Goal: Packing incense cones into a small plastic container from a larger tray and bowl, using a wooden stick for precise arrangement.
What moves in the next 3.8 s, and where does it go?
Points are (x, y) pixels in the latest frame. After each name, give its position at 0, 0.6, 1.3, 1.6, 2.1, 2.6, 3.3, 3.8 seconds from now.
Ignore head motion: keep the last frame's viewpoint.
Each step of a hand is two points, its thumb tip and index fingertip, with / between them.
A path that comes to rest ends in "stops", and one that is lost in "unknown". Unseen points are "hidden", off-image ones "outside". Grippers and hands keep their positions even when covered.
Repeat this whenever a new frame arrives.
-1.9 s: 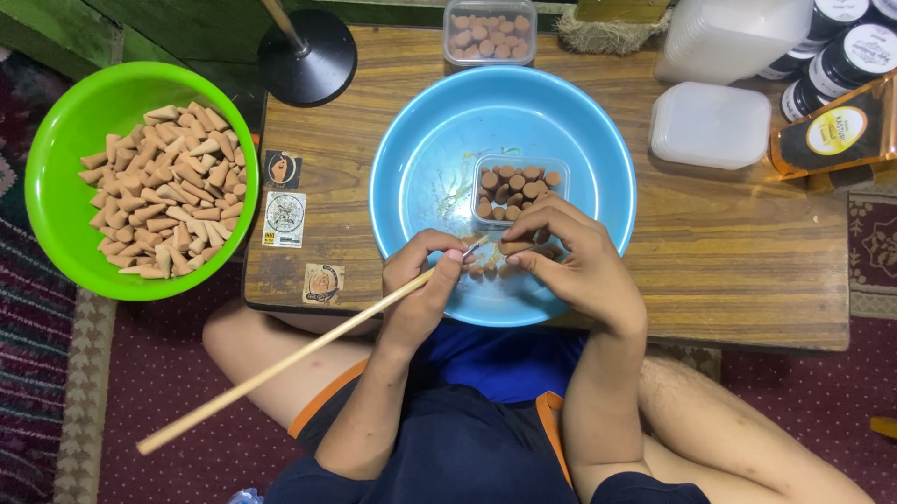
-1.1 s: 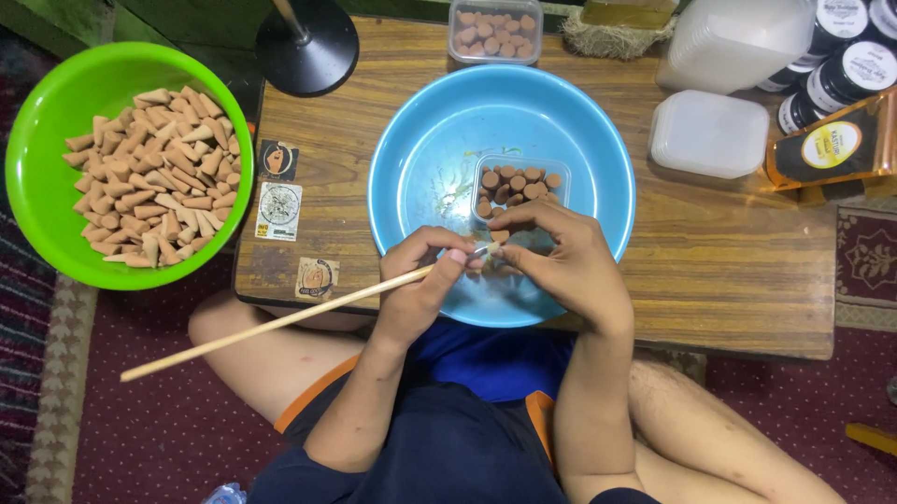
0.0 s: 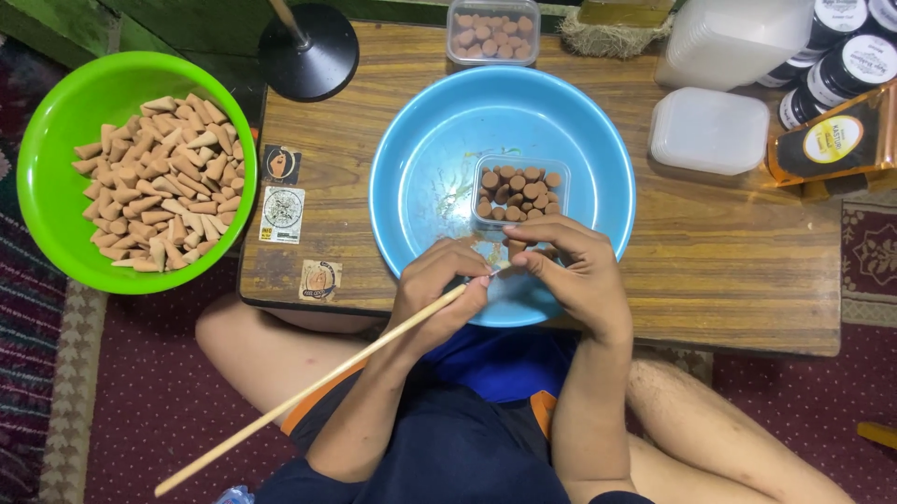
long wooden-handled brush: (331, 378) (353, 371) (356, 391) (365, 377) (360, 380) (358, 384) (285, 322) (291, 311)
left hand: (490, 273)/(489, 277) (484, 262)/(487, 263) (498, 275)/(496, 281) (486, 262)/(489, 263) (488, 269)/(491, 272) (473, 264)/(477, 269) (448, 239)/(456, 242) (463, 243)/(471, 248)

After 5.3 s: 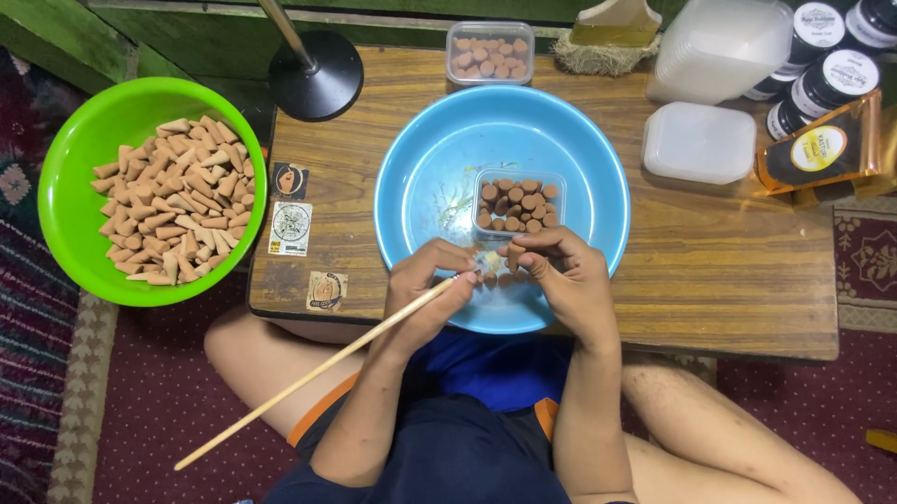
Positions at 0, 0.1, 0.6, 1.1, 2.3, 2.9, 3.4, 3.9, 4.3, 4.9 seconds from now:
long wooden-handled brush: (336, 360) (348, 362) (358, 384) (350, 385) (340, 392) (364, 384) (365, 382) (379, 361) (373, 368) (350, 374)
left hand: (477, 275)/(473, 272) (483, 273)/(479, 270) (490, 279)/(487, 283) (491, 279)/(485, 288) (475, 280)/(475, 283) (490, 287)/(492, 285) (480, 270)/(482, 266) (502, 284)/(510, 269) (500, 284)/(510, 279) (483, 277)/(494, 269)
right hand: (513, 253)/(512, 238) (511, 256)/(509, 242) (503, 253)/(502, 239) (521, 254)/(522, 241) (508, 265)/(501, 244) (515, 265)/(516, 242) (526, 252)/(530, 241) (537, 259)/(531, 245) (536, 258)/(538, 230) (529, 255)/(537, 223)

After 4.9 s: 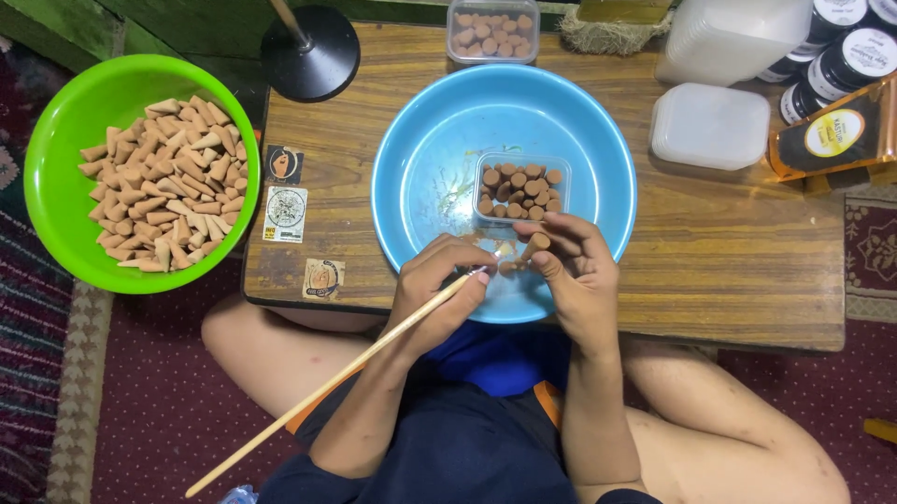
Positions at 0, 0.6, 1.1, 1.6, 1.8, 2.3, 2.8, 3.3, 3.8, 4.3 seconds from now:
long wooden-handled brush: (349, 371) (364, 352) (356, 355) (344, 367) (339, 363) (352, 372) (349, 355) (352, 380) (356, 369) (351, 354)
brown incense cone: (535, 246) (533, 247) (523, 253) (542, 254) (547, 248) (545, 251) (554, 255) (532, 248) (513, 258) (514, 253)
left hand: (486, 271)/(498, 263) (502, 274)/(513, 265) (499, 279)/(508, 273) (475, 264)/(484, 255) (471, 260)/(479, 253) (498, 280)/(507, 280) (498, 285)/(510, 282) (488, 271)/(499, 270) (490, 271)/(497, 260) (489, 272)/(494, 261)
right hand: (534, 249)/(542, 216) (536, 255)/(560, 216) (518, 264)/(544, 222) (545, 253)/(537, 233) (553, 247)/(550, 230) (557, 249)/(563, 243) (571, 247)/(571, 237) (544, 254)/(551, 245) (499, 266)/(507, 239) (510, 261)/(516, 237)

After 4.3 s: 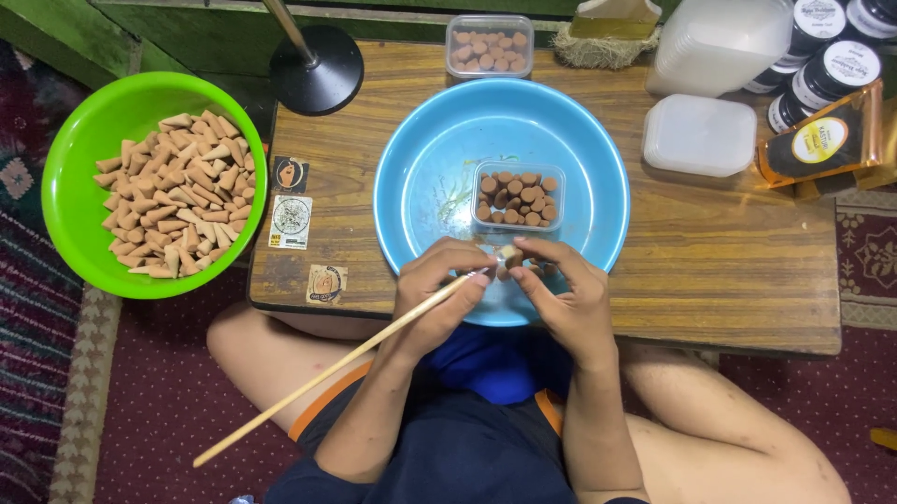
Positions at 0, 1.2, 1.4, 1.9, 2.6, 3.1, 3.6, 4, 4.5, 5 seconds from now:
long wooden-handled brush: (355, 356) (362, 319) (411, 308) (438, 295) stops
brown incense cone: (513, 258) (553, 241) (559, 234) (556, 230) (536, 215) hidden hidden hidden hidden hidden
left hand: (489, 275)/(494, 265) (434, 234)/(443, 216) (434, 223)/(440, 223) (416, 223)/(445, 213) (534, 225)/(542, 206) (516, 216)/(526, 198) (527, 222)/(529, 216) (527, 218)/(524, 213) (525, 215)/(520, 216) (527, 209)/(518, 214)
right hand: (510, 265)/(515, 242) (553, 248)/(560, 234) (558, 238)/(565, 223) (563, 233)/(564, 221) (537, 225)/(546, 215) (551, 237)/(562, 173) (538, 245)/(551, 183) (537, 242)/(545, 204) (539, 234)/(541, 222) (536, 235)/(541, 219)

